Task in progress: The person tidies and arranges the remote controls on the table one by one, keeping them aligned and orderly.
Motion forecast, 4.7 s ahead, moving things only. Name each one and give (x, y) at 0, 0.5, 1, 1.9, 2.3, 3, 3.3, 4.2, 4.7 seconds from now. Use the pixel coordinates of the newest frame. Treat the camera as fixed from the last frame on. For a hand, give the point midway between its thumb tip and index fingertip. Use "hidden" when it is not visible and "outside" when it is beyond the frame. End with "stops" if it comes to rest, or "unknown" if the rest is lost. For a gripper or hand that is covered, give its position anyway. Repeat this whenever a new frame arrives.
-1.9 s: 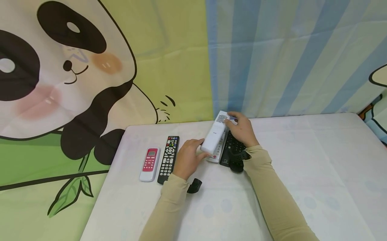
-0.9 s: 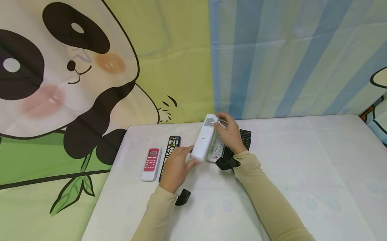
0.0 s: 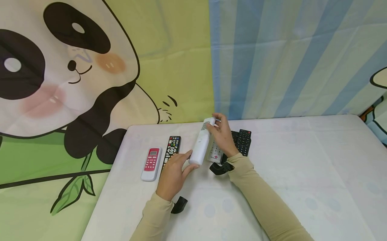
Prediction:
white remote control with colored buttons: (202, 141) (202, 142) (202, 143) (196, 145) (194, 146) (191, 151) (190, 154) (187, 158) (185, 159)
left hand: (193, 159) (195, 160) (195, 161) (192, 164) (188, 165) (183, 170) (181, 172) (179, 175) (177, 177)
right hand: (209, 118) (207, 119) (205, 121) (198, 121) (199, 121) (194, 126) (192, 128) (185, 133) (183, 136)

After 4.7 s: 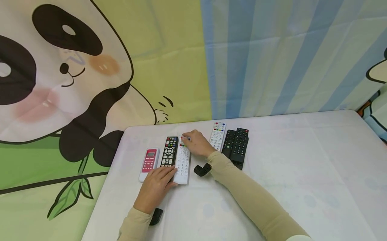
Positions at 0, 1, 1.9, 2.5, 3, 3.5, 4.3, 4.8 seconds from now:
left hand: (175, 178) (175, 178) (175, 178) (175, 176) (177, 170) (184, 164) (199, 156) (208, 153)
right hand: (180, 136) (180, 139) (180, 139) (184, 134) (193, 128) (202, 124) (212, 121) (214, 121)

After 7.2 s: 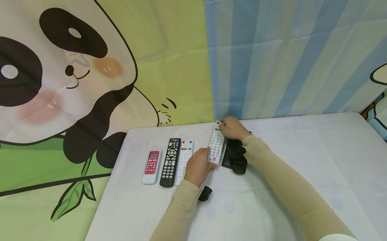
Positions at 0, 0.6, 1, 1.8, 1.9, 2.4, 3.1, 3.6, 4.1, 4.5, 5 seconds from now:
white remote control with red logo: (216, 143) (214, 144) (213, 146) (210, 153) (210, 154) (208, 158) (206, 163) stops
left hand: (211, 157) (209, 158) (208, 161) (206, 167) (206, 168) (205, 172) (202, 177) (203, 178) (202, 179) (202, 179) (200, 177)
right hand: (218, 122) (216, 123) (213, 124) (208, 130) (207, 131) (205, 135) (202, 140) unknown

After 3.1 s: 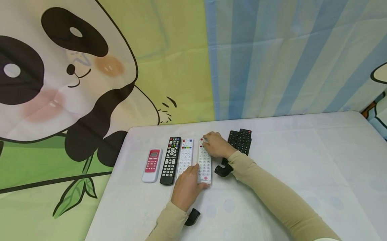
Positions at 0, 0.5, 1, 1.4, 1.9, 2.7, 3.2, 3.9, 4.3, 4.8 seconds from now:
small slim black remote control: (232, 139) (232, 139) (232, 139) (232, 139) (232, 139) (232, 139) (232, 139) (229, 149) stops
left hand: (202, 176) (202, 177) (202, 178) (202, 178) (200, 176) (204, 170) (214, 165) (223, 162) (226, 162) (228, 161)

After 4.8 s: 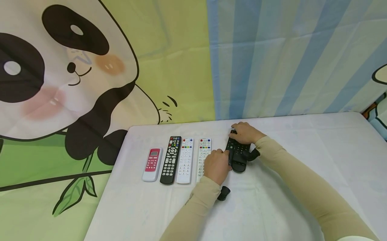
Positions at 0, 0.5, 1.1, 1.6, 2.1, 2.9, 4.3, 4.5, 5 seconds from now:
small slim black remote control: (230, 147) (230, 147) (229, 147) (227, 147) (225, 149) (222, 154) (220, 162) stops
left hand: (229, 161) (229, 160) (228, 160) (225, 161) (222, 164) (221, 170) (220, 177) stops
right hand: (229, 130) (230, 130) (228, 130) (226, 130) (222, 132) (217, 137) (214, 145) stops

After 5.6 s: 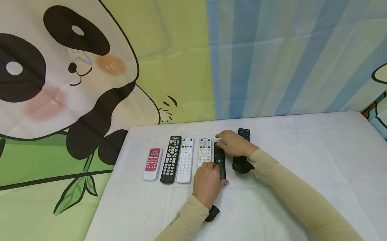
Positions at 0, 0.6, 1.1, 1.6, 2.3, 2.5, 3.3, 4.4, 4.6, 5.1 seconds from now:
small slim black remote control: (220, 161) (218, 147) stops
wide black remote control with red power button: (244, 135) (244, 135) (241, 146) (242, 146) (242, 145) (242, 146) (242, 147) (253, 153) (256, 155) (260, 158)
left hand: (222, 175) (229, 167) (236, 160) (238, 158) (237, 157) (238, 157) (239, 159) (252, 166) (255, 168) (259, 173)
right hand: (215, 140) (228, 131) (237, 126) (241, 125) (241, 127) (240, 127) (240, 127) (248, 134) (250, 135) (253, 139)

